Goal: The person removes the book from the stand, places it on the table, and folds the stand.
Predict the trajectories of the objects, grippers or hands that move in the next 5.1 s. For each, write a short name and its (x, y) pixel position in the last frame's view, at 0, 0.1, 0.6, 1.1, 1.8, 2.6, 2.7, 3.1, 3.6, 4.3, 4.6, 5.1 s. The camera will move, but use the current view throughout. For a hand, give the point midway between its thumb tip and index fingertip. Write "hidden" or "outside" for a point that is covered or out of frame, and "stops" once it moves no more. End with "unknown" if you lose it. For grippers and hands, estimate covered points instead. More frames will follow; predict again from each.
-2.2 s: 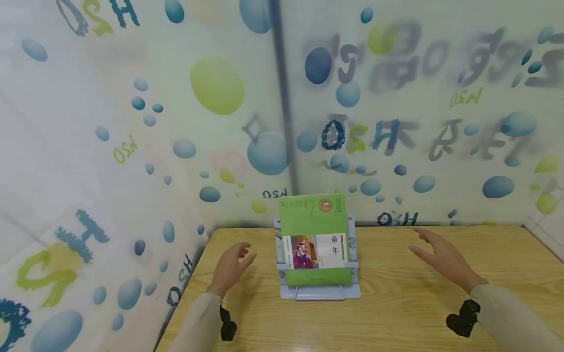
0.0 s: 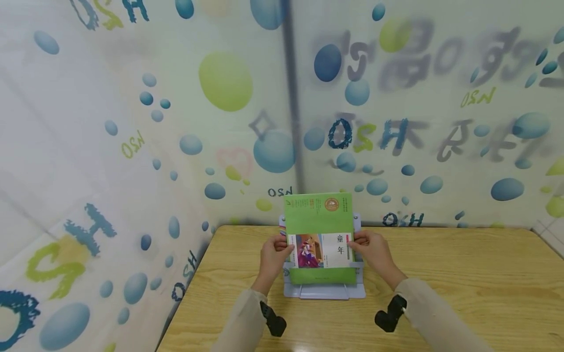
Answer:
green paperback book: (321, 240) (321, 240) (321, 240) (319, 236) (321, 229) (322, 221) (322, 220) (323, 215) (321, 211) (334, 215) (350, 220) (378, 229)
left hand: (285, 243) (285, 243) (285, 243) (285, 240) (286, 231) (286, 224) (286, 223) (287, 218) (283, 215) (294, 223) (307, 229) (333, 235)
right hand: (346, 241) (347, 241) (347, 240) (346, 237) (349, 231) (350, 223) (350, 222) (351, 218) (350, 213) (369, 217) (386, 223) (417, 231)

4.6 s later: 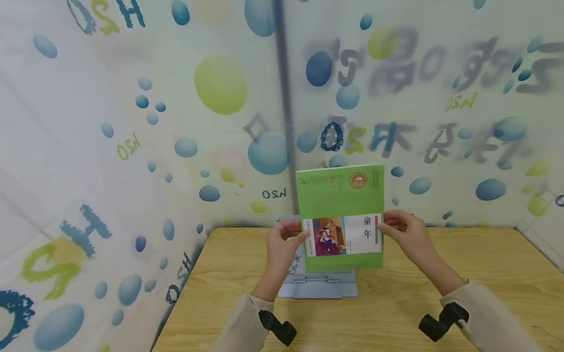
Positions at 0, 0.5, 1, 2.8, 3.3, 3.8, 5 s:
green paperback book: (342, 219) (371, 228) (403, 239) (439, 289) (441, 298) (440, 302) (442, 306)
left hand: (300, 228) (325, 234) (354, 244) (391, 294) (395, 301) (395, 304) (390, 307)
right hand: (376, 221) (405, 229) (435, 242) unknown

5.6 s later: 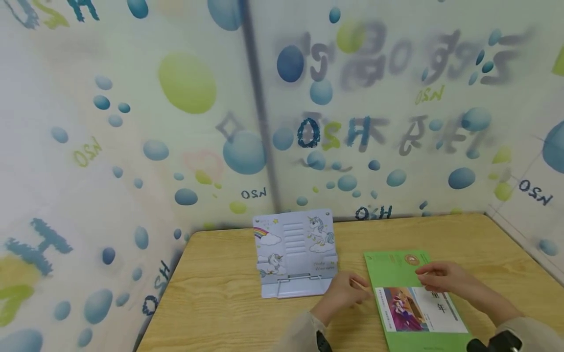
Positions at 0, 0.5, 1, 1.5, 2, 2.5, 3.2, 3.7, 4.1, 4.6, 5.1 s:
left hand: (365, 292) (343, 281) (319, 268) (298, 261) (262, 251) (249, 242) (253, 241) (253, 241) (253, 242) (253, 247) (253, 254)
right hand: (416, 276) (379, 265) (353, 249) (342, 241) (334, 233) (328, 233) stops

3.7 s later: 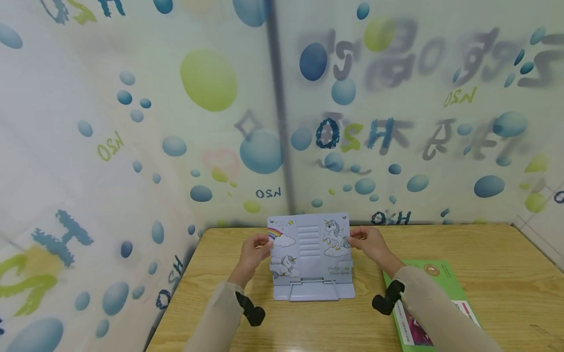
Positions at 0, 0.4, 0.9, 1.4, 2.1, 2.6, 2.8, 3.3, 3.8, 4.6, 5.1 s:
pale blue unicorn book stand: (311, 256) (311, 257) (311, 258) (312, 262) (315, 267) (316, 271) stops
left hand: (266, 241) (267, 242) (266, 247) (266, 255) (270, 270) (275, 280) stops
right hand: (344, 237) (344, 237) (344, 236) (342, 235) (340, 232) (337, 232) (337, 232) (345, 236) (357, 259) (343, 294) (345, 300)

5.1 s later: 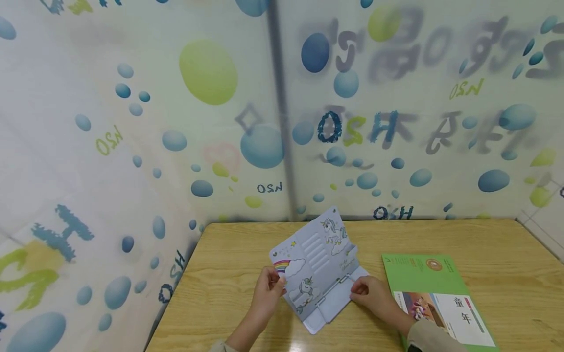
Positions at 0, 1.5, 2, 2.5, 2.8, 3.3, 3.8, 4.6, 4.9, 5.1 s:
left hand: (277, 278) (288, 292) (297, 298) (310, 304) (316, 306) stops
right hand: (347, 295) (348, 285) (350, 280) (350, 274) (351, 273) (350, 270) (350, 270) (351, 270) stops

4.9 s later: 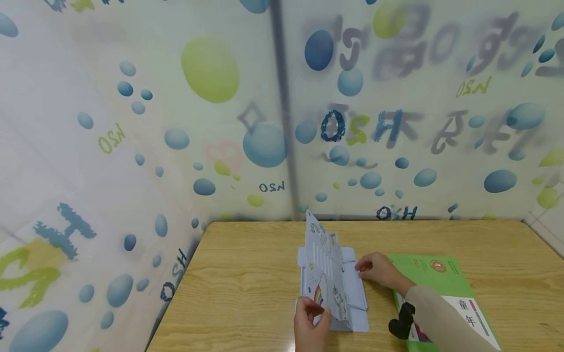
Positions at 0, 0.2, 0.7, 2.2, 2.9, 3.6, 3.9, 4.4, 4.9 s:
pale blue unicorn book stand: (329, 275) (329, 275) (328, 276) (326, 271) (332, 272) (340, 278) stops
left hand: (321, 307) (320, 306) (313, 303) (300, 238) (316, 235) (335, 232) (341, 232) (341, 232) (322, 247)
right hand: (354, 273) (354, 275) (347, 282) (312, 296) (323, 294) (341, 293) (347, 292) stops

